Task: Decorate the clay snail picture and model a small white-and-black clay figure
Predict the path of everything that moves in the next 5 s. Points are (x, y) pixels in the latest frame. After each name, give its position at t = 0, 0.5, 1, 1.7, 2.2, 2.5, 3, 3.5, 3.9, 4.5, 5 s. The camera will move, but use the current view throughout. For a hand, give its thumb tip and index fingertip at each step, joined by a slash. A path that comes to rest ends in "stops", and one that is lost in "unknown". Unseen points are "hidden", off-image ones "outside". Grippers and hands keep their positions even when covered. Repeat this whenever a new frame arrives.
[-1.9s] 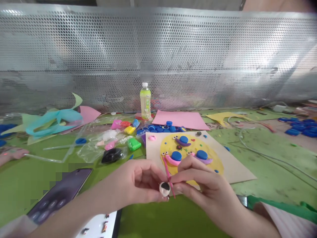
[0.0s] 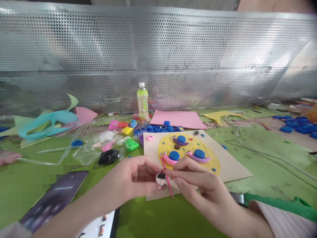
small white-and-black clay figure: (161, 178) (155, 188) stops
black clay in a clear bag: (109, 157) (109, 157) (110, 156) (113, 151) (162, 174) (168, 181) (170, 187) (167, 186) (156, 179) (163, 186) (162, 188)
left hand: (163, 187)/(163, 176) (156, 191)/(155, 188) (115, 159)/(116, 150) (124, 158)/(123, 146) (162, 176)/(168, 157) (168, 184)/(166, 163) (162, 179)/(171, 167) (162, 179)/(170, 166) (161, 176)/(162, 159) (170, 187)/(168, 164) (168, 187)/(171, 168)
right hand: (176, 180)/(160, 176) (177, 169)/(165, 168) (176, 169)/(166, 178) (174, 174)/(162, 180) (186, 165)/(184, 164) (179, 179)/(174, 180) (173, 182)/(164, 187) (172, 183)/(165, 187) (178, 169)/(178, 171) (176, 179)/(171, 182) (170, 186)/(175, 186)

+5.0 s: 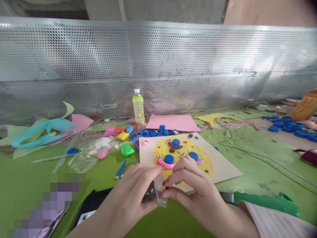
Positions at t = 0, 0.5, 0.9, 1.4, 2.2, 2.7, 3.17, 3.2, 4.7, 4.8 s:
small white-and-black clay figure: (147, 192) (147, 192) (147, 192) (147, 192) (147, 189) (148, 179) (153, 187) (154, 188) (157, 190) (158, 190)
black clay in a clear bag: (151, 191) (155, 190) (131, 157) (119, 162) (101, 170) stops
left hand: (161, 191)/(163, 172) (162, 190)/(165, 169) (137, 163)/(135, 144) (124, 160)/(120, 154) (148, 194)/(152, 189) (150, 185)/(155, 176) (152, 194)/(158, 186) (153, 195)/(158, 187) (164, 203)/(162, 189) (164, 202)/(162, 188)
right hand: (162, 189)/(167, 190) (163, 184)/(158, 190) (171, 169)/(167, 172) (163, 182)/(165, 186) (163, 181)/(167, 189) (166, 178)/(167, 183) (167, 177)/(165, 181) (167, 177)/(164, 181) (166, 183)/(163, 182) (166, 185)/(164, 183)

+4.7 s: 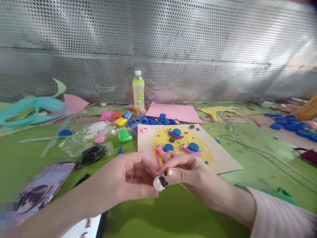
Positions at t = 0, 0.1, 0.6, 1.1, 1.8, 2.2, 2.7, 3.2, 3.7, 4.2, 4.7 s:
small white-and-black clay figure: (159, 183) (160, 183) (161, 182) (160, 180) (164, 183) (163, 182) (156, 163) (154, 161) (157, 164) (156, 167) (154, 183)
left hand: (162, 193)/(161, 179) (162, 192)/(160, 178) (164, 192)/(162, 166) (164, 189)/(163, 162) (166, 193)/(164, 163) (164, 193)/(162, 163) (159, 167)/(156, 156) (156, 166)/(154, 154) (158, 172)/(157, 155) (156, 174)/(158, 156) (138, 148)/(141, 147)
right hand: (166, 174)/(163, 171) (166, 175)/(164, 173) (165, 173)/(163, 174) (165, 170)/(162, 169) (167, 172)/(163, 173) (167, 167)/(160, 172) (171, 145)/(161, 152) (161, 158)/(159, 162) (159, 159)/(160, 164) (158, 161)/(160, 167) (154, 178)/(157, 181)

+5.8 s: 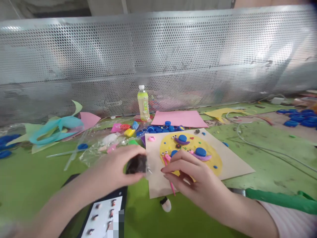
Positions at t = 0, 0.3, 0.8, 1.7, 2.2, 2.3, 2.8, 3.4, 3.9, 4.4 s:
black clay in a clear bag: (137, 164) (150, 178) (153, 178) (133, 154) (114, 157) (114, 158) (109, 162) stops
left hand: (141, 171)/(143, 159) (155, 183)/(160, 171) (163, 185)/(163, 169) (141, 160)/(138, 148) (120, 161)/(117, 156) (121, 162)/(117, 158) (147, 178)/(147, 166) (168, 213)/(172, 202) (168, 211)/(169, 207) (169, 211)/(172, 209)
right hand: (168, 174)/(162, 176) (166, 177)/(161, 181) (169, 177)/(171, 189) (173, 159)/(178, 169) (175, 169)/(177, 178) (174, 170)/(178, 182) (173, 176)/(180, 189) (172, 201)/(175, 206) (172, 204)/(171, 204) (174, 210)/(170, 206)

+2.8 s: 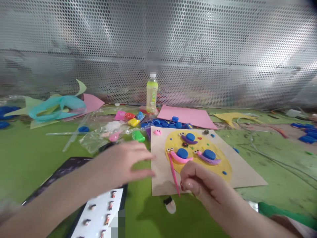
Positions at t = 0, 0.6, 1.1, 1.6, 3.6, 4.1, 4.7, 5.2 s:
small white-and-black clay figure: (170, 205) (171, 204) (171, 204) (173, 205) hidden hidden (172, 203) (170, 196)
left hand: (150, 173)/(151, 160) (170, 213)/(176, 203) (170, 211)/(172, 207) (171, 212)/(175, 209) unknown
right hand: (183, 177)/(188, 191) (179, 203)/(183, 209) (177, 205)/(177, 206) (179, 212)/(175, 207) (179, 207)/(167, 202) (182, 210)/(172, 204) (189, 196)/(174, 189) (192, 180)/(186, 185)

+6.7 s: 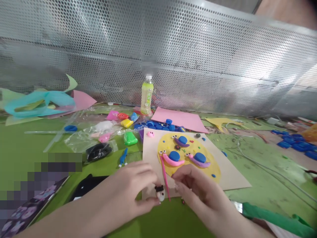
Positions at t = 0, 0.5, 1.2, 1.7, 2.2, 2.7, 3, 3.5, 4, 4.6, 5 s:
small white-and-black clay figure: (160, 193) (160, 176) (148, 163) (152, 174) (156, 179) (158, 186) (158, 185) (159, 186) (158, 191) (157, 193) (158, 198)
pink plastic sculpting tool: (165, 177) (165, 177) (160, 173) (179, 161) (185, 186) (179, 188) (180, 190) (182, 185) (183, 201) (182, 189) (174, 197)
left hand: (154, 196)/(158, 194) (161, 185)/(158, 178) (154, 167)/(151, 160) (155, 183)/(155, 171) (162, 190)/(160, 174) (166, 200)/(163, 186) (164, 195)/(165, 182) (165, 196)/(167, 184) (160, 187)/(164, 190) (161, 204)/(166, 192) (163, 211)/(167, 183)
right hand: (174, 185)/(173, 187) (175, 176)/(172, 174) (167, 181)/(161, 176) (186, 167)/(180, 173) (190, 183)/(193, 199) (184, 183)/(190, 201) (185, 185)/(193, 205) (189, 180)/(191, 198) (195, 196)/(190, 193) (193, 193)/(187, 190) (186, 201)/(177, 197)

